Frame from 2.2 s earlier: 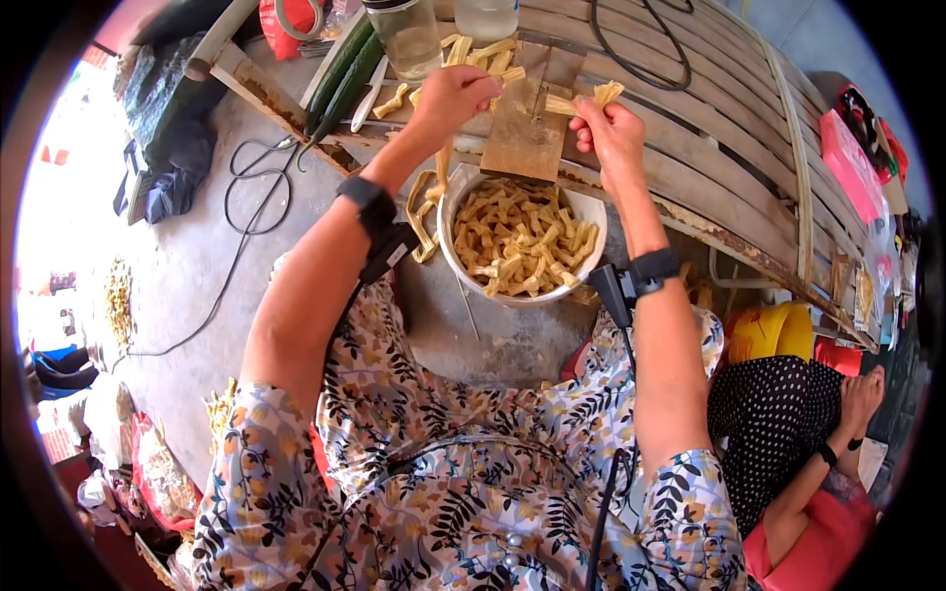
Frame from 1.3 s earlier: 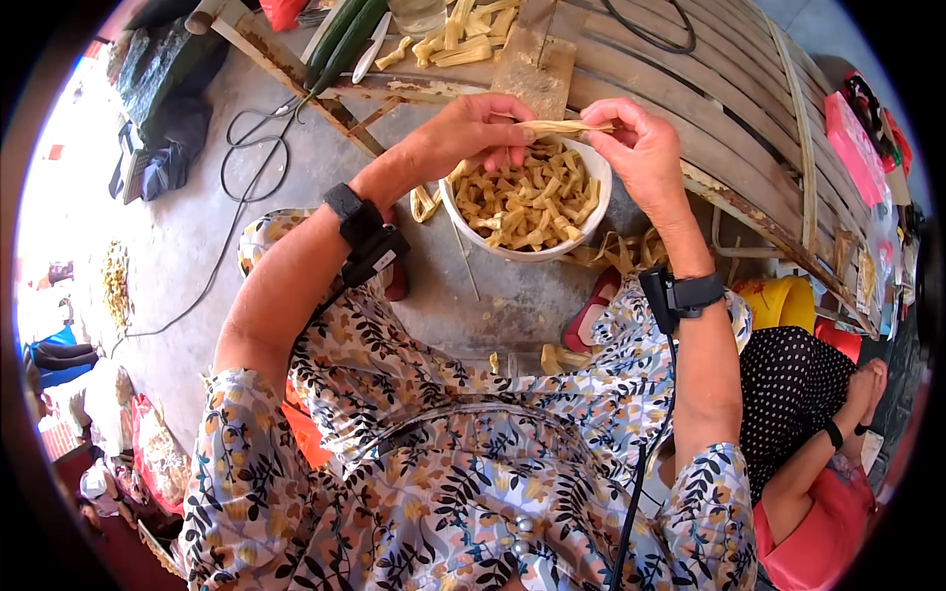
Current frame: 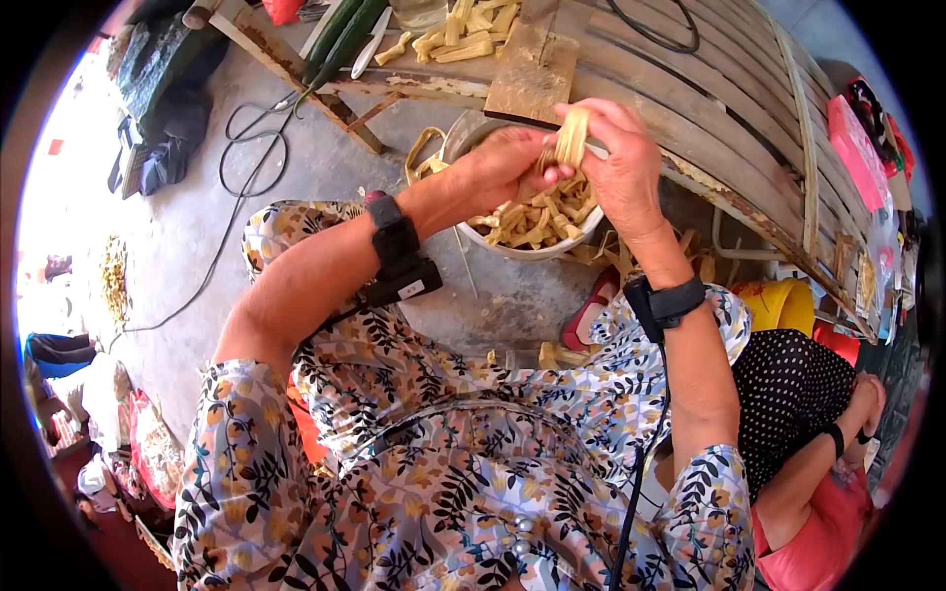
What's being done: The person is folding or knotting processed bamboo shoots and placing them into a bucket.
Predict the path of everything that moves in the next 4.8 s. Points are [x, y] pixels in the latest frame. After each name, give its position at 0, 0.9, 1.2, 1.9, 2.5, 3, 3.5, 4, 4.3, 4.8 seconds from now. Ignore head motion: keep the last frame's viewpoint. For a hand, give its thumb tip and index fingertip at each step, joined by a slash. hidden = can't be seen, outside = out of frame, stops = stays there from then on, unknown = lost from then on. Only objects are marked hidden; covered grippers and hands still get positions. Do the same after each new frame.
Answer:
long pale yellow bamboo shoot strip: [568, 140] [575, 128] [575, 136] [567, 141] [568, 128] [565, 124] [554, 130] [545, 122] [539, 31] [544, 23]
left hand: [561, 133]/[575, 153] [562, 111]/[570, 144] [551, 137]/[548, 166] [558, 151]/[550, 155] [571, 135]/[571, 152] [565, 136]/[565, 147] [550, 139]/[550, 160] [524, 130]/[525, 133] [516, 28]/[507, 30] [521, 18]/[513, 24]
right hand: [565, 132]/[568, 105] [620, 106]/[616, 99] [601, 117]/[595, 114] [588, 116]/[586, 129] [575, 111]/[579, 120] [596, 94]/[598, 104] [559, 125]/[557, 120] [581, 105]/[580, 117] [589, 34]/[585, 43] [583, 26]/[579, 34]

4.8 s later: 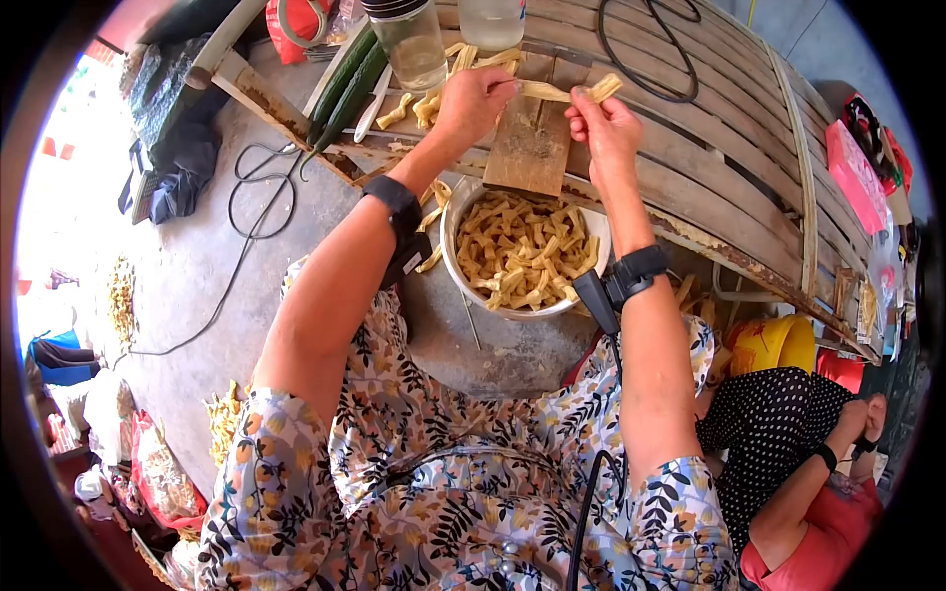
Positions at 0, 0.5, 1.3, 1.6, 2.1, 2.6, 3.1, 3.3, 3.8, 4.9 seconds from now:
long pale yellow bamboo shoot strip: [538, 90] [489, 168] [449, 218] [549, 262] [541, 240] [553, 215] [548, 197] [544, 216] [538, 233] [485, 281]
left hand: [516, 86]/[509, 91] [508, 150]/[526, 159] [524, 238]/[529, 225] [521, 238]/[532, 235] [540, 235]/[554, 251] [540, 193]/[553, 204] [559, 209]/[539, 224] [553, 196]/[556, 224] [541, 221]/[535, 246] [558, 210]/[561, 222]
right hand: [575, 93]/[572, 100] [567, 197]/[574, 180] [577, 225]/[575, 231] [558, 297]/[547, 292] [566, 265]/[523, 239] [553, 215]/[561, 189] [552, 209]/[557, 202] [583, 192]/[582, 187] [554, 216]/[548, 212] [571, 178]/[564, 186]

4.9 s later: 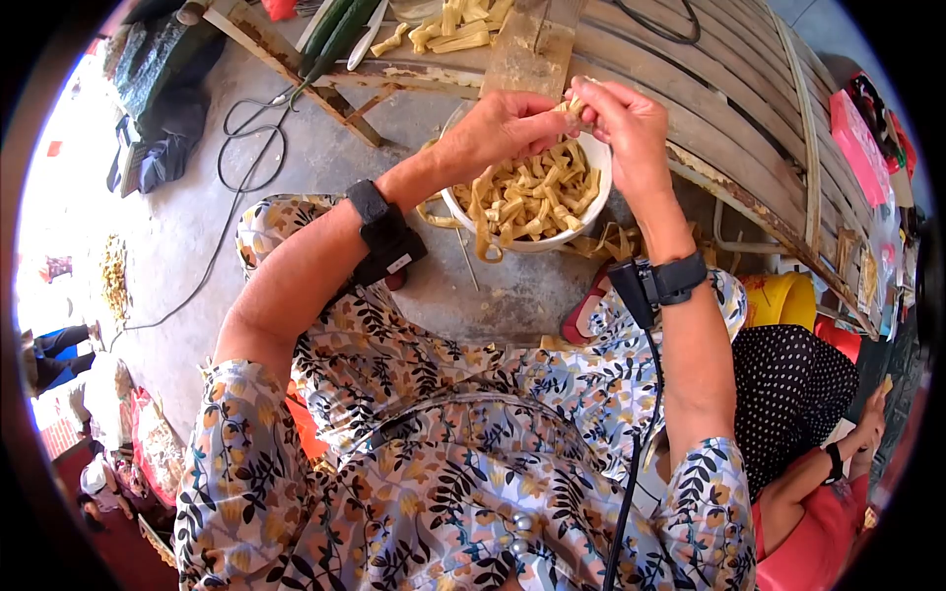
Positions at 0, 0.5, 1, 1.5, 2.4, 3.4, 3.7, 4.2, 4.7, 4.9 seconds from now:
long pale yellow bamboo shoot strip: [485, 199] [470, 180] [524, 38] outside [547, 108] [536, 108] [556, 127] [560, 114] [547, 125] [549, 124]
left hand: [565, 122]/[568, 138] [545, 112]/[547, 132] [511, 44]/[512, 59] [503, 5]/[501, 18] [528, 113]/[535, 102] [547, 100]/[564, 126] [561, 126]/[567, 146] [544, 99]/[550, 111] [553, 121]/[536, 112] [549, 104]/[544, 118]
right hand: [579, 89]/[571, 99] [553, 94]/[553, 96] [608, 31]/[603, 34] [585, 4]/[584, 11] [579, 87]/[577, 89] [626, 110]/[545, 111] [554, 120]/[531, 112] [569, 121]/[582, 98] [543, 133]/[547, 132] [551, 125]/[553, 125]

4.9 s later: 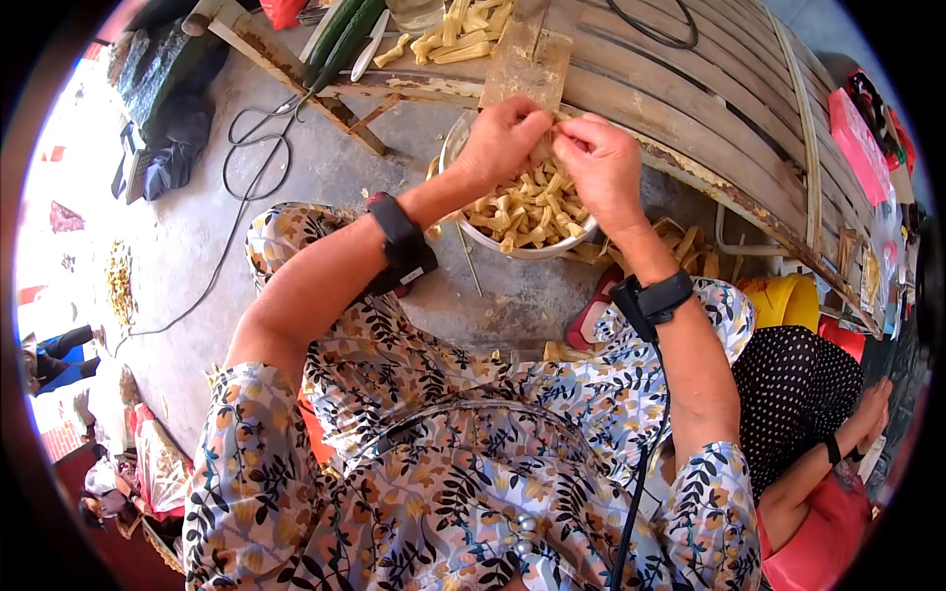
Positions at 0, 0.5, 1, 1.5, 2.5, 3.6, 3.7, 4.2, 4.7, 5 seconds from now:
long pale yellow bamboo shoot strip: [550, 133] [570, 116] [558, 130] [555, 129] [556, 108] [520, 11] [520, 10] [476, 54] [551, 119] [458, 150]
left hand: [549, 113]/[546, 128] [551, 117]/[557, 140] [549, 131]/[552, 153] [536, 122]/[536, 149] [561, 120]/[551, 134] [491, 13]/[489, 26] [492, 13]/[489, 28] [488, 28]/[507, 61] [537, 130]/[558, 107] [557, 176]/[588, 159]
right hand: [552, 134]/[554, 134] [617, 99]/[618, 101] [566, 125]/[562, 120] [587, 118]/[576, 112] [571, 90]/[566, 93] [589, 18]/[584, 19] [589, 17]/[584, 19] [592, 73]/[583, 82] [620, 81]/[605, 82] [569, 143]/[568, 167]

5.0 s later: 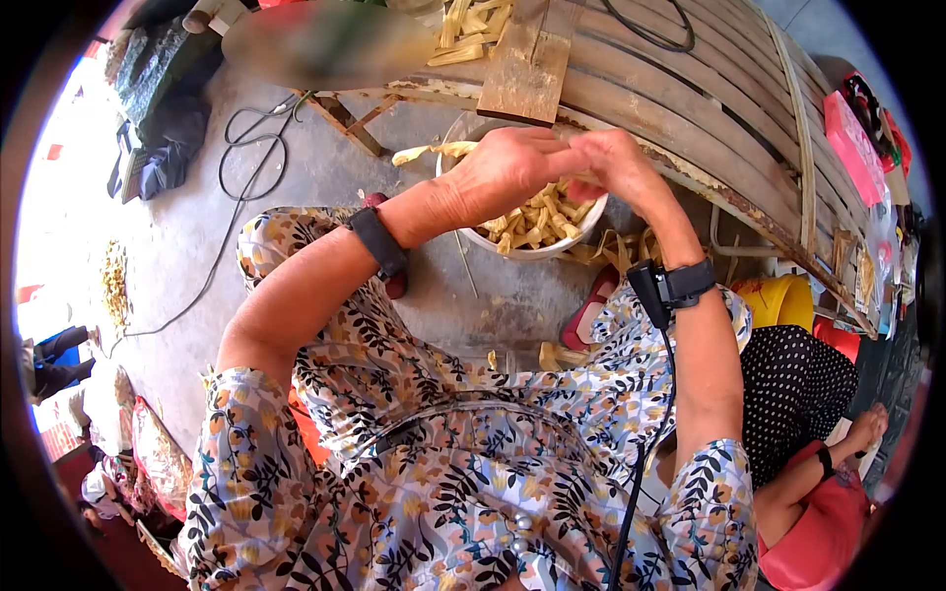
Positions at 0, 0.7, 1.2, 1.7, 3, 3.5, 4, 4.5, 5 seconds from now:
long pale yellow bamboo shoot strip: [455, 149] [551, 159] [558, 126] [554, 132] [531, 26] [527, 20] [476, 112] [450, 156] [544, 158]
left hand: [554, 175]/[586, 159] [559, 155]/[583, 181] [547, 108]/[549, 120] [559, 111]/[547, 129] [506, 26]/[504, 38] [504, 22]/[498, 32] [507, 69]/[527, 92] [559, 169]/[564, 157] [520, 134]/[525, 131]
right hand: [566, 143]/[565, 167] [542, 156]/[537, 141] [551, 131]/[554, 137] [580, 116]/[575, 107] [593, 27]/[590, 30] [580, 26]/[578, 31] [588, 102]/[587, 96] [566, 143]/[564, 158] [551, 198]/[540, 210]

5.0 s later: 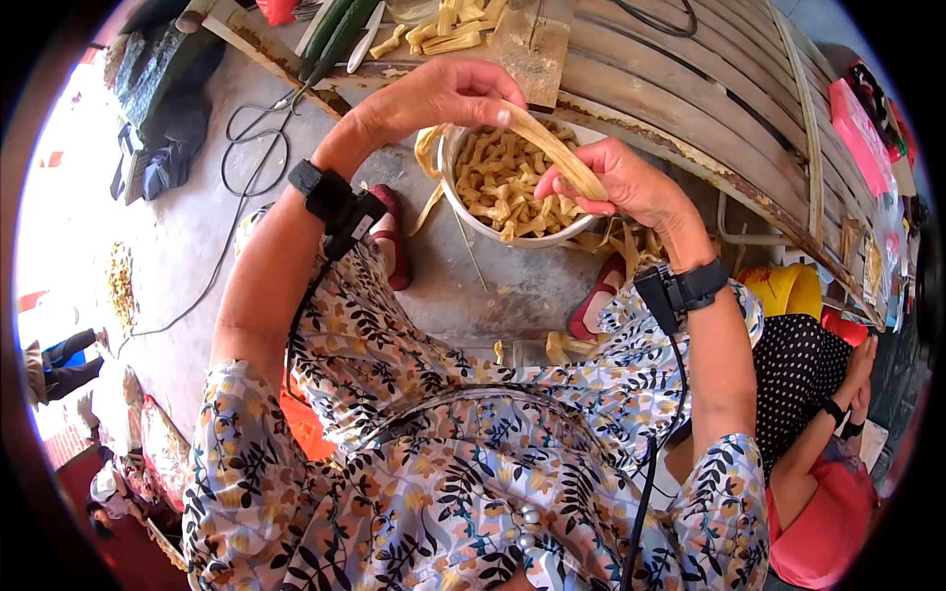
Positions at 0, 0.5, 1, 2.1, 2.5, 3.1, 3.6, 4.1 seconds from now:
long pale yellow bamboo shoot strip: [544, 142] [551, 139] [558, 111] [553, 127] [549, 107] [536, 69] outside [518, 11]
left hand: [519, 118]/[523, 114] [564, 140]/[583, 159] [549, 96]/[552, 108] [545, 119]/[541, 147] [531, 106]/[526, 132] [520, 65]/[515, 94] outside/[502, 9] [505, 7]/[500, 17]
right hand: [552, 181]/[541, 195] [539, 133]/[533, 115] [551, 107]/[549, 116] [571, 111]/[564, 108] [597, 85]/[578, 96] [571, 63]/[563, 61] [576, 1]/[574, 1] [566, 16]/[567, 14]

